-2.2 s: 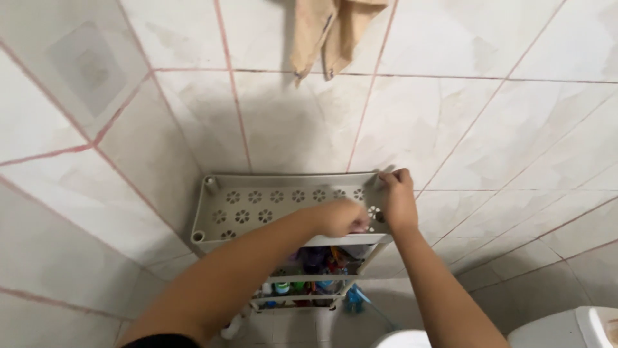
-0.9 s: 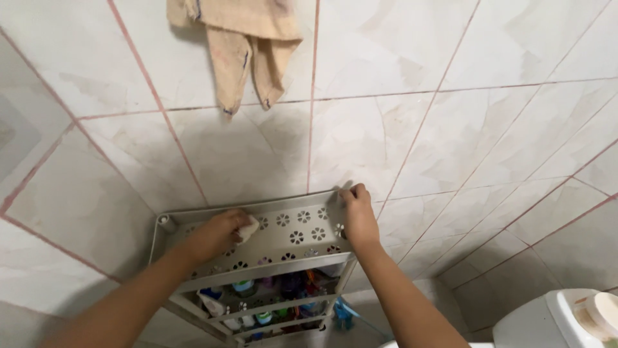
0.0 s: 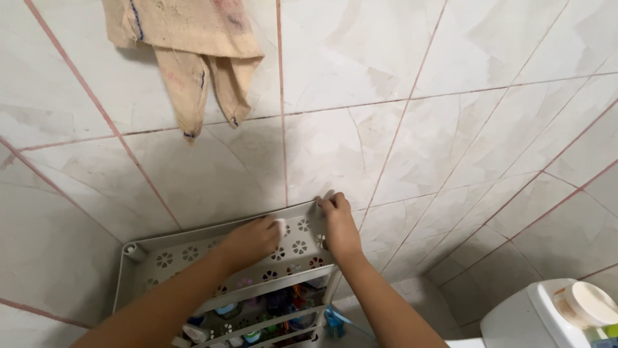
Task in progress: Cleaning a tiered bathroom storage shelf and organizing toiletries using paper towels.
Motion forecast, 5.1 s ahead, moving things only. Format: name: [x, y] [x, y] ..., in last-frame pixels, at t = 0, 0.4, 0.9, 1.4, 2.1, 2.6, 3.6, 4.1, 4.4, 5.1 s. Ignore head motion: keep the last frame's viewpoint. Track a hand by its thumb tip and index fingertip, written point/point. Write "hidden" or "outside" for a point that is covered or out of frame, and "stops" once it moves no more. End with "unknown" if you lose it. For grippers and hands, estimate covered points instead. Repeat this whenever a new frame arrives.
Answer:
crumpled white paper towel: [280, 227] [249, 247] [207, 274] [159, 305] [218, 264] [255, 238] [284, 249] [299, 255] [330, 248] [312, 261]
left hand: [266, 238]/[275, 230] [157, 286]/[166, 283] [149, 301]/[159, 295] [153, 308]/[163, 300] [159, 294]/[161, 290] [255, 239]/[261, 233] [296, 233]/[297, 229] [293, 258]/[305, 255] [327, 255]/[332, 250] [310, 264]/[313, 257]
right hand: [324, 218]/[318, 200] [325, 216]/[321, 206] [328, 216]/[319, 203] [332, 217]/[324, 202] [330, 212]/[324, 200] [334, 214]/[326, 199] [334, 211]/[325, 198] stops

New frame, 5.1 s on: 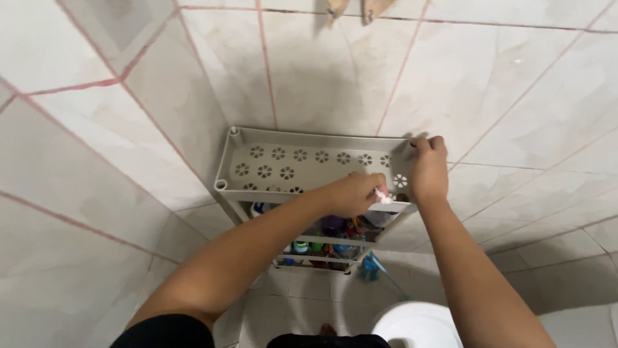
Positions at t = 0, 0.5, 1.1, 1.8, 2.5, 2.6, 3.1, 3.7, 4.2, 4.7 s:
crumpled white paper towel: [381, 197] [267, 200] [254, 194] [294, 194] [320, 194] [323, 194] [341, 195] [310, 195] [287, 192] [256, 189]
left hand: [378, 199]/[383, 194] [244, 209]/[265, 195] [257, 198]/[260, 191] [282, 196]/[298, 184] [398, 199]/[405, 195] [396, 198]/[400, 196] [330, 196]/[342, 193] [306, 198]/[313, 192] [288, 196]/[291, 192] [256, 200]/[256, 188]

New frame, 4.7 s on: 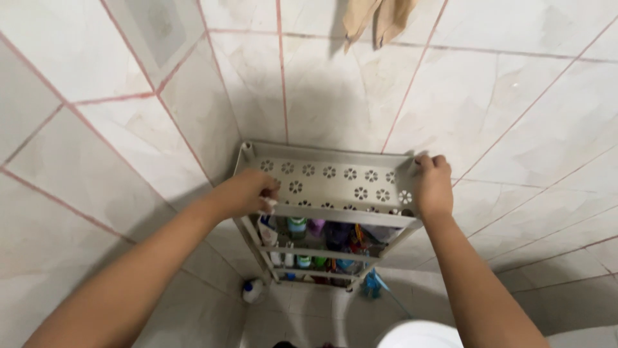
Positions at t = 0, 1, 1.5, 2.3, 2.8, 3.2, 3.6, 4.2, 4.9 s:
crumpled white paper towel: [269, 203] [296, 164] hidden hidden hidden hidden hidden hidden hidden
left hand: [269, 213]/[270, 202] [301, 165]/[303, 155] [254, 152]/[256, 148] [260, 155]/[256, 146] [252, 154]/[252, 149] [251, 156]/[253, 147] [255, 157]/[254, 143] [257, 160]/[256, 147] [246, 153]/[246, 138]
right hand: [422, 173]/[417, 160] [298, 174]/[298, 144] [304, 186]/[294, 169] [267, 181]/[264, 176] [279, 180]/[278, 177] [269, 176]/[271, 175] [325, 180]/[323, 176] [304, 183]/[302, 183] [255, 178]/[253, 173]

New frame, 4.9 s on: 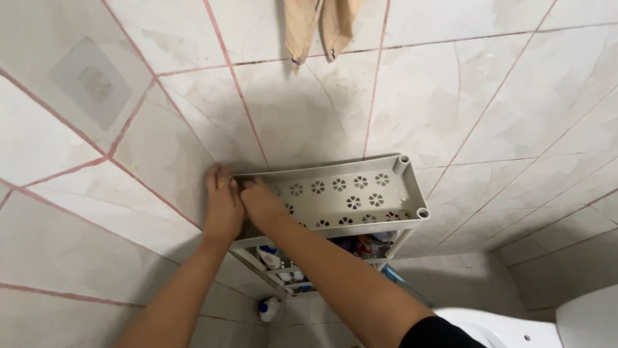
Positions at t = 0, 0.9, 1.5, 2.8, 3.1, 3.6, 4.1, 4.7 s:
crumpled white paper towel: hidden hidden hidden hidden [315, 184] [316, 192] [317, 202] [341, 192]
left hand: [234, 181]/[231, 165] [249, 182]/[242, 171] [242, 176]/[240, 170] [247, 179]/[240, 172] [244, 179]/[239, 174] [246, 179]/[240, 173] [313, 209]/[324, 197] [335, 200]/[338, 192]
right hand: [249, 202]/[247, 197] [308, 190]/[308, 187] [271, 229]/[265, 229] [288, 196]/[285, 190] [317, 184]/[319, 183] [351, 194]/[349, 194] [320, 211]/[320, 205] [336, 223]/[329, 218]

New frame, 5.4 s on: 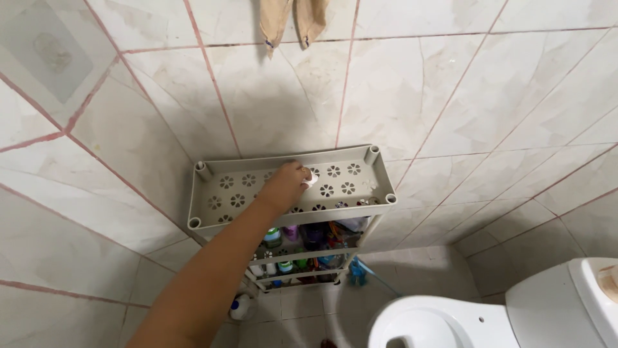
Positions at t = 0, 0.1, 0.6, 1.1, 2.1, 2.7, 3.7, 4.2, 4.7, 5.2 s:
crumpled white paper towel: [310, 180] [312, 180] [272, 186] [349, 166] hidden [292, 177] hidden hidden hidden hidden
left hand: [307, 187]/[309, 180] [307, 187]/[310, 180] [271, 191]/[276, 183] [360, 192]/[362, 188] [235, 212]/[241, 209] [286, 178]/[286, 175] [356, 181]/[361, 176] [215, 199]/[218, 201] [231, 215]/[235, 216] [270, 173]/[275, 169]
right hand: [323, 229]/[317, 228] [324, 221]/[318, 222] [369, 178]/[366, 169] [373, 181]/[367, 164] [371, 177]/[365, 155] [374, 177]/[368, 152] [369, 177]/[366, 150] [370, 175]/[364, 148] [371, 173]/[365, 148] [375, 175]/[365, 146]

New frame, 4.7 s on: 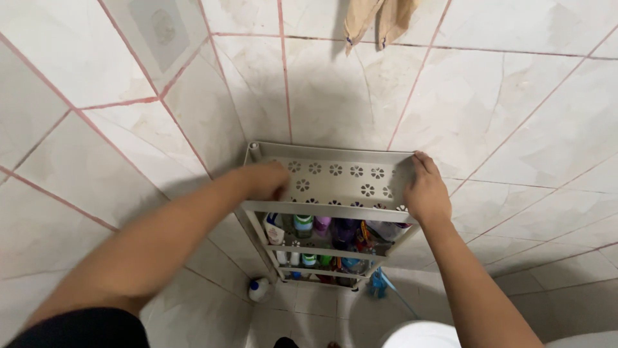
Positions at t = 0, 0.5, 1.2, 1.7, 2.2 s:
crumpled white paper towel: hidden hidden hidden [315, 167] [333, 162]
left hand: [273, 196]/[277, 197] [316, 164]/[320, 161] [399, 202]/[398, 199] [309, 167]/[310, 166] [327, 163]/[331, 161]

